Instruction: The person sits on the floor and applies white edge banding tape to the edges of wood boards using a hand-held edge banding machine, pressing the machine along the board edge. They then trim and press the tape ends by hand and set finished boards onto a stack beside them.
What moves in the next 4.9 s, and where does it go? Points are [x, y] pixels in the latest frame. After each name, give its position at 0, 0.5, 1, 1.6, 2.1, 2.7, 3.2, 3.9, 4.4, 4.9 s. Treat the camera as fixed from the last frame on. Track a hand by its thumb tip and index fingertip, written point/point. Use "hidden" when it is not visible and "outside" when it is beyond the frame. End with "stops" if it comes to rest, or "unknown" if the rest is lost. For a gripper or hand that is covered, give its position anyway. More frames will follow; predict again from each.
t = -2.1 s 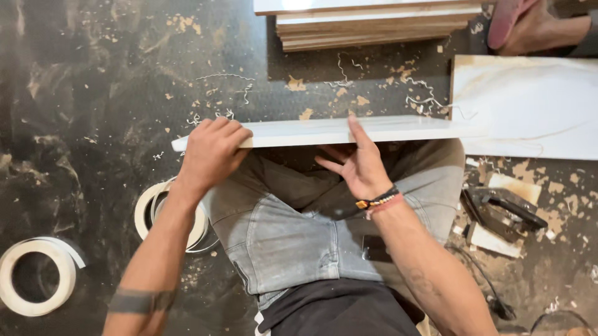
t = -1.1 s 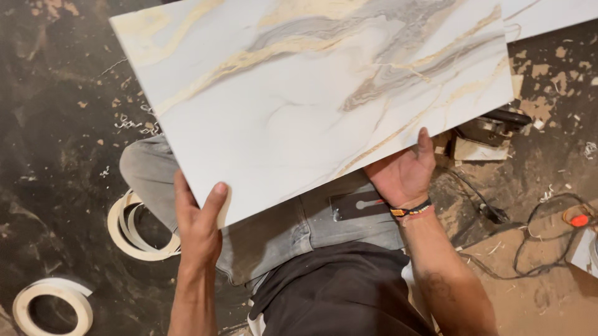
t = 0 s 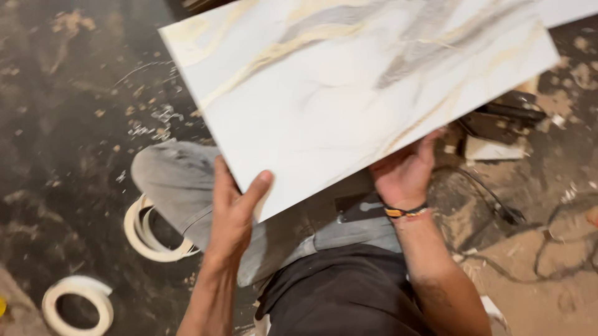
white marble-patterned board: [350, 79] [354, 74] [483, 5] outside stops
white marble-patterned board: outside outside outside outside outside outside [226, 49] [267, 53] [216, 104] [238, 88]
white edge banding strip: [145, 231] [145, 231] [145, 231] [145, 231] [145, 231] [145, 231] [145, 231] [181, 206] [80, 262] [219, 101]
left hand: [269, 175]/[243, 146] [265, 167]/[234, 139] [394, 97]/[378, 67] [309, 147]/[307, 144] [282, 176]/[284, 172] [286, 165]/[287, 161] [270, 159]/[271, 148] [212, 192]/[206, 186] [163, 207]/[167, 202] [110, 146]/[109, 132]
right hand: [442, 128]/[403, 99] [411, 135]/[381, 119] [427, 108]/[413, 95] [434, 60]/[431, 60] outside outside [344, 8]/outside [359, 13]/outside [276, 123]/[232, 72] [385, 45]/[368, 22]

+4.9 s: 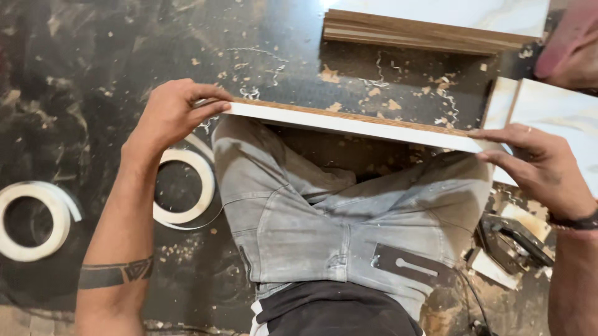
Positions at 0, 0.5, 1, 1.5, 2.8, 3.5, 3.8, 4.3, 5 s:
white marble-patterned board: [355, 123] [362, 128] [366, 134] [370, 131] [350, 127] [348, 126] [349, 125] [347, 126] [329, 121]
white edge banding strip: [350, 127] [371, 122] [375, 129] [380, 127] [346, 122] [331, 118] [332, 117] [318, 116] [315, 114]
black-handled metal iron: [512, 245] [512, 245] [512, 245] [502, 243] [528, 147] [526, 139] [569, 148] [488, 134] [355, 111]
left hand: [231, 107]/[234, 96] [257, 108]/[269, 93] [463, 151]/[473, 142] [470, 148]/[476, 143] [464, 145]/[470, 130] [399, 130]/[397, 120] [398, 129]/[392, 120] [392, 131]/[388, 118] [296, 114]/[284, 105]
right hand: [478, 156]/[473, 134] [470, 141]/[464, 128] [492, 158]/[516, 133] [504, 241]/[514, 235] [544, 107]/[565, 113] [549, 101]/[556, 107] outside [512, 95]/[525, 106] [357, 76]/[368, 76]

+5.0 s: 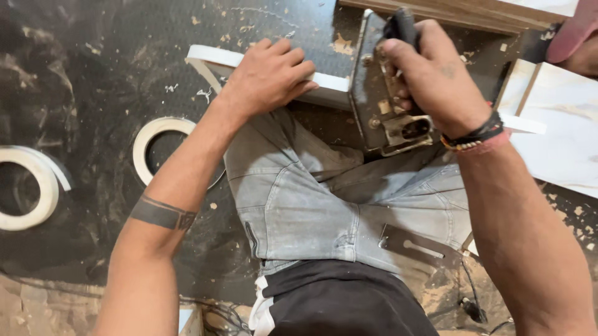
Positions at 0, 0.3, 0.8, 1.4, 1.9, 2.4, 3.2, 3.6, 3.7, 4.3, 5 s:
white marble-patterned board: [360, 93] [409, 100] [436, 102] [403, 102] [356, 102] [362, 119] [362, 119] [362, 119] [362, 119] [346, 106] [381, 103]
white edge banding strip: [341, 84] [374, 92] [410, 99] [392, 95] [274, 65] [426, 105] [428, 112] [429, 108] [429, 108] [369, 87] [330, 76]
black-handled metal iron: [388, 84] [438, 94] outside [465, 98] [306, 72] [256, 73] [244, 77] [250, 73] [251, 73] [457, 102] [365, 86]
left hand: [312, 85]/[300, 73] [337, 93]/[325, 84] [355, 99]/[349, 86] [352, 96]/[346, 82] [264, 65]/[260, 55] [264, 62]/[262, 69] [239, 63]/[240, 57] [217, 93]/[224, 75] [225, 84]/[234, 59] [262, 69]/[259, 59] [258, 75]/[261, 49]
right hand: [389, 44]/[400, 45] [421, 55]/[428, 55] outside [479, 61]/[486, 64] [318, 15]/[335, 13] [277, 9]/[291, 4] [275, 6]/[290, 7] [273, 9]/[292, 8] [274, 11]/[293, 10] [506, 60]/[508, 66] [385, 39]/[398, 37]

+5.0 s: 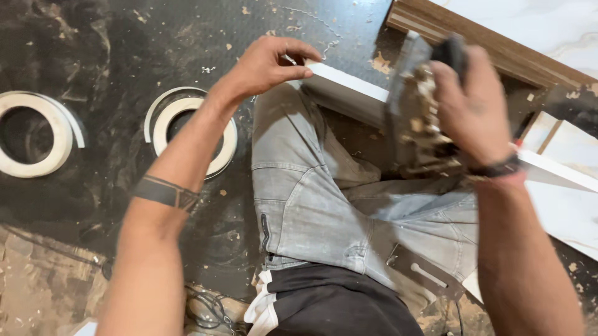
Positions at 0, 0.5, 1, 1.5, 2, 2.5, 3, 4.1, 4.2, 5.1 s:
white marble-patterned board: [439, 126] [438, 134] [481, 137] [515, 153] [475, 145] [439, 140] [456, 140] [437, 133] [439, 130] [432, 134]
white edge banding strip: [374, 91] [438, 128] [438, 128] [438, 128] [432, 132] [417, 132] [424, 134] [449, 136] [431, 127] [433, 134]
black-handled metal iron: [422, 107] [323, 69] [587, 180] [538, 255] [513, 279] stops
left hand: [306, 76]/[315, 52] [291, 81]/[298, 42] [296, 74]/[304, 66] [314, 79]/[321, 64] [509, 179]/[524, 157] [526, 178]/[523, 162] [426, 106]/[415, 94] [452, 155]/[466, 113] [394, 124]/[401, 80] [483, 111]/[469, 62]
right hand: [440, 68]/[451, 68] [318, 23]/[339, 12] outside [543, 247]/[538, 244] [554, 222]/[585, 205] [561, 191]/[566, 181] [573, 141]/[555, 142] [564, 155]/[570, 138] [562, 155]/[567, 138] [551, 157]/[546, 140]

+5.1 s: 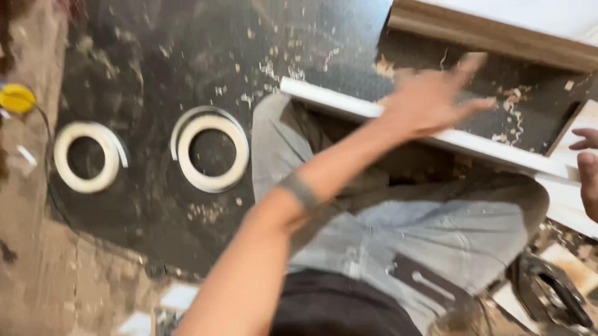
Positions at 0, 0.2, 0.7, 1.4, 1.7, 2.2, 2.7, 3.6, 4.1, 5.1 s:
white edge banding strip: [444, 134] [404, 124] [414, 132] [434, 142] [476, 152] [437, 134] [426, 134] [431, 136] [433, 140] [443, 147]
left hand: [486, 108]/[472, 55] [526, 145]/[541, 87] [370, 88]/[356, 77] [363, 85]/[341, 89] [360, 82]/[346, 84] [373, 85]/[372, 51] [505, 194]/[566, 144] [343, 119]/[345, 76] [341, 122]/[343, 81] [344, 124]/[344, 90]
right hand: [584, 152]/[581, 133] [597, 152]/[578, 143] [413, 96]/[433, 66] outside [394, 105]/[413, 95] outside/[584, 154] outside/[584, 156] outside outside [364, 111]/[388, 73]

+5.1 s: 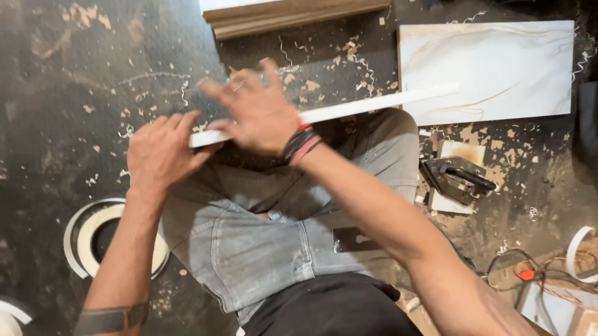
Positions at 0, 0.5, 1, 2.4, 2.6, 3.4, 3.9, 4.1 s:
white marble-patterned board: [304, 119] [294, 116] hidden [317, 121] [312, 124] [280, 127] [292, 124] [292, 124]
white edge banding strip: [313, 116] [294, 116] hidden [326, 121] [338, 120] [285, 129] [331, 116] [331, 116]
dark slotted metal blade: [360, 239] [360, 239] [366, 257] [212, 83] [255, 73] [395, 61] [350, 77] [347, 128]
left hand: [219, 144]/[197, 114] [317, 225]/[318, 203] [344, 261]/[345, 248] [281, 113]/[300, 111] [328, 107]/[335, 104] [464, 79]/[470, 73] [348, 47]/[352, 27] [332, 121]/[327, 100]
right hand: [226, 124]/[224, 80] [430, 77]/[432, 74] unknown

